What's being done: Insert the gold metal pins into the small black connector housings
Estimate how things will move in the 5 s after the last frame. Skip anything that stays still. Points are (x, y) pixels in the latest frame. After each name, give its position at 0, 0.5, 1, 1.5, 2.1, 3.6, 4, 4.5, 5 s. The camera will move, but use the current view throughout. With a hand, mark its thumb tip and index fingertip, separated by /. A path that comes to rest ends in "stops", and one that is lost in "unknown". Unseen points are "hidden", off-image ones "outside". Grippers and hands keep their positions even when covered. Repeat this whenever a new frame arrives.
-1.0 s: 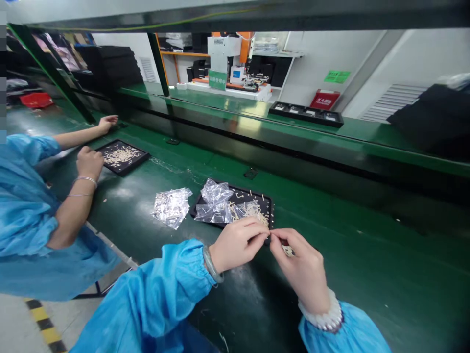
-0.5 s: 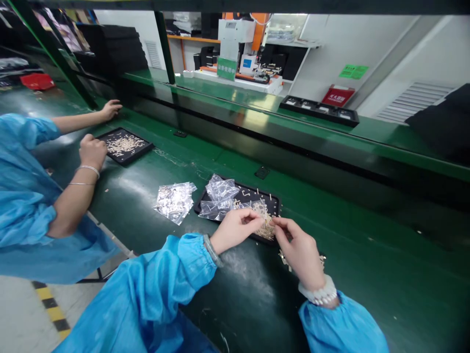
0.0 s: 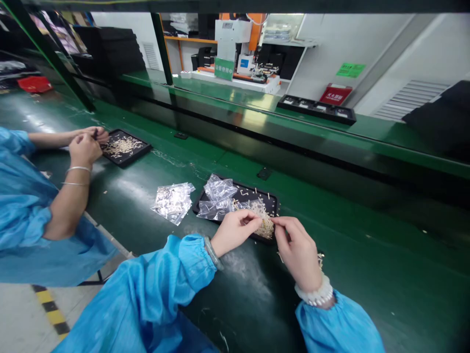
small gold metal pin: (267, 219) (266, 225) (265, 227) (265, 231) (260, 222) hidden hidden hidden hidden
left hand: (261, 221)/(262, 224) (266, 225)/(267, 228) (262, 226)/(265, 229) (263, 232)/(266, 234) (258, 222)/(261, 226) (261, 229)/(267, 229) (262, 229)/(268, 231) (262, 230)/(268, 232) (277, 257)/(282, 258)
right hand: (278, 226)/(271, 220) (270, 233)/(267, 230) (270, 233)/(266, 230) (271, 234)/(268, 233) (276, 228)/(271, 226) (283, 239)/(278, 235) (285, 239)/(277, 235) (288, 249)/(285, 245) (302, 262)/(298, 266)

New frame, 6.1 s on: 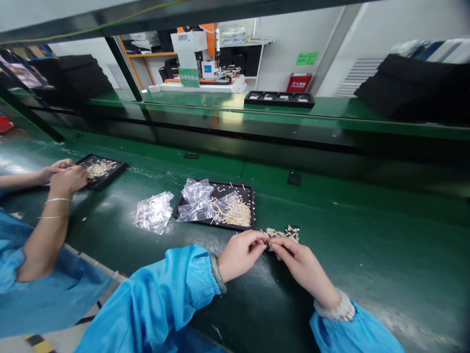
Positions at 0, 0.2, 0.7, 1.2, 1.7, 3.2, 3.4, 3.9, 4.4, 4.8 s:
small gold metal pin: hidden hidden hidden hidden (264, 250) (261, 246) (258, 243) (246, 228) (239, 209) (239, 207)
left hand: (263, 245)/(270, 240) (262, 245)/(268, 239) (260, 243)/(267, 238) (260, 260)/(268, 239) (261, 248)/(264, 231) (258, 244)/(259, 247) (255, 245)/(259, 246) (240, 229)/(246, 231) (231, 210)/(234, 216) (232, 209)/(233, 215)
right hand: (273, 243)/(266, 246) (274, 244)/(268, 242) (281, 245)/(273, 242) (275, 249)/(272, 251) (266, 253)/(268, 260) (270, 255)/(265, 249) (264, 252)/(258, 246) (249, 232)/(246, 232) (250, 211)/(250, 212) (245, 208)/(247, 210)

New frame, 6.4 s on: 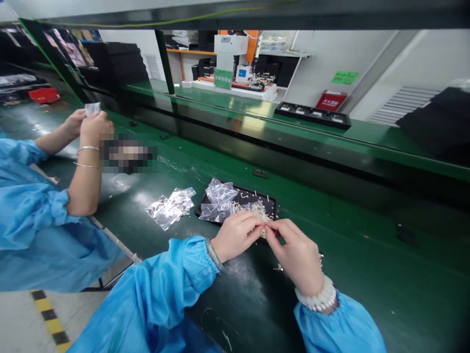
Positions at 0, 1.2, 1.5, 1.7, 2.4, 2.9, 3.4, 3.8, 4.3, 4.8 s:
flat black plastic housing: (261, 174) (269, 177) (263, 184) (268, 228) (270, 237) (265, 242) (265, 242) (266, 244) (267, 243) (269, 241)
small gold metal pin: (264, 226) (252, 205) (253, 207) (270, 232) (287, 250) (270, 261) (269, 261) (269, 262) (269, 261) (275, 259)
left hand: (262, 227)/(266, 228) (250, 206)/(252, 212) (253, 211)/(255, 213) (267, 228)/(268, 233) (273, 240)/(269, 219) (270, 245)/(267, 231) (270, 243)/(266, 230) (271, 243)/(267, 230) (272, 237)/(267, 229) (270, 234)/(265, 228)
right hand: (268, 229)/(265, 228) (273, 178)/(275, 175) (274, 188)/(274, 196) (280, 229)/(280, 232) (292, 253)/(290, 261) (276, 263)/(275, 278) (275, 263)/(273, 277) (272, 265)/(271, 275) (273, 264)/(272, 275) (279, 265)/(277, 271)

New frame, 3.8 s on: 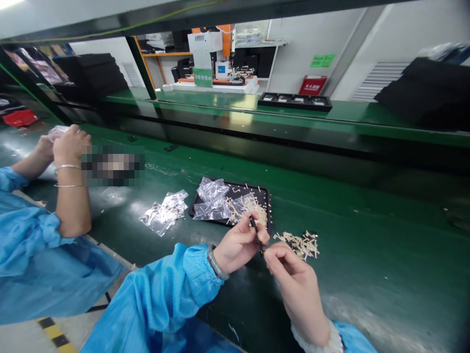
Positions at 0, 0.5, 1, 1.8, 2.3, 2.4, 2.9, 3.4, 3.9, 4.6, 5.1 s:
flat black plastic housing: (256, 234) (258, 233) (259, 230) (260, 231) (260, 232) (260, 232) (266, 239) (275, 244) (272, 246) (274, 248) (279, 224)
left hand: (261, 232)/(257, 220) (261, 227)/(258, 219) (260, 224)/(256, 218) (259, 226)/(254, 219) (255, 231)/(254, 224) (254, 230)/(254, 223) (269, 236)/(271, 234) (274, 243)/(273, 243) (268, 245)/(273, 249) (271, 250)/(275, 255) (271, 249)/(283, 240)
right hand: (265, 254)/(266, 263) (266, 252)/(266, 263) (272, 252)/(271, 258) (277, 255)/(273, 255) (276, 258)/(270, 253) (274, 259)/(269, 252) (287, 258)/(273, 248) (283, 251)/(284, 256) (280, 250)/(284, 265) (277, 254)/(285, 267) (294, 233)/(288, 233)

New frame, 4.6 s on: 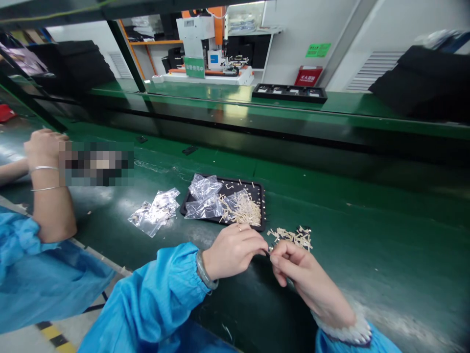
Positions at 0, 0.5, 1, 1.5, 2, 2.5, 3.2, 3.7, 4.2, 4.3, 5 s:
flat black plastic housing: (264, 251) (270, 225) (376, 204) stops
small gold metal pin: hidden hidden hidden hidden hidden hidden hidden (270, 251) (269, 248) (266, 251) (269, 242)
left hand: (264, 248)/(267, 253) (264, 248)/(275, 238) (264, 248)/(272, 246) (262, 245)/(266, 244) (263, 245)/(266, 245) (272, 242)/(267, 247) (267, 236)/(263, 242) (266, 255)/(277, 229) (262, 259)/(275, 228) (262, 259)/(275, 228) (268, 244)/(270, 246)
right hand: (269, 253)/(278, 265) (287, 230)/(281, 230) (311, 212)/(305, 209) (285, 256)/(280, 255) (278, 245)/(276, 248) (275, 248)/(271, 246) (294, 244)/(283, 239) (277, 252)/(273, 252) (271, 251)/(270, 257) (269, 253)/(269, 260) (273, 244)/(272, 246)

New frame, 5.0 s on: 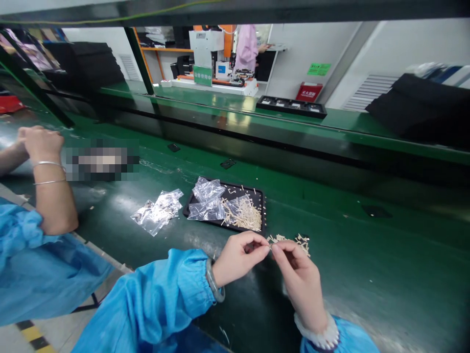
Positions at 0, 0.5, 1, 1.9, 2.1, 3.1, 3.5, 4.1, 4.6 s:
small gold metal pin: (270, 246) (266, 243) (258, 231) (252, 212) (252, 211) (251, 221) (251, 221) (252, 217) (252, 225)
left hand: (270, 248)/(271, 250) (262, 244)/(269, 247) (254, 232)/(260, 233) (245, 215)/(246, 219) (246, 216)/(246, 220) (247, 222)/(252, 223) (247, 221)/(250, 224) (246, 221)/(248, 224) (248, 224)/(249, 229)
right hand: (275, 248)/(273, 251) (271, 247)/(266, 245) (264, 235)/(259, 235) (264, 216)/(256, 212) (263, 213)/(257, 210) (255, 224)/(250, 222) (258, 219)/(256, 221) (258, 217)/(254, 216) (253, 222)/(254, 228)

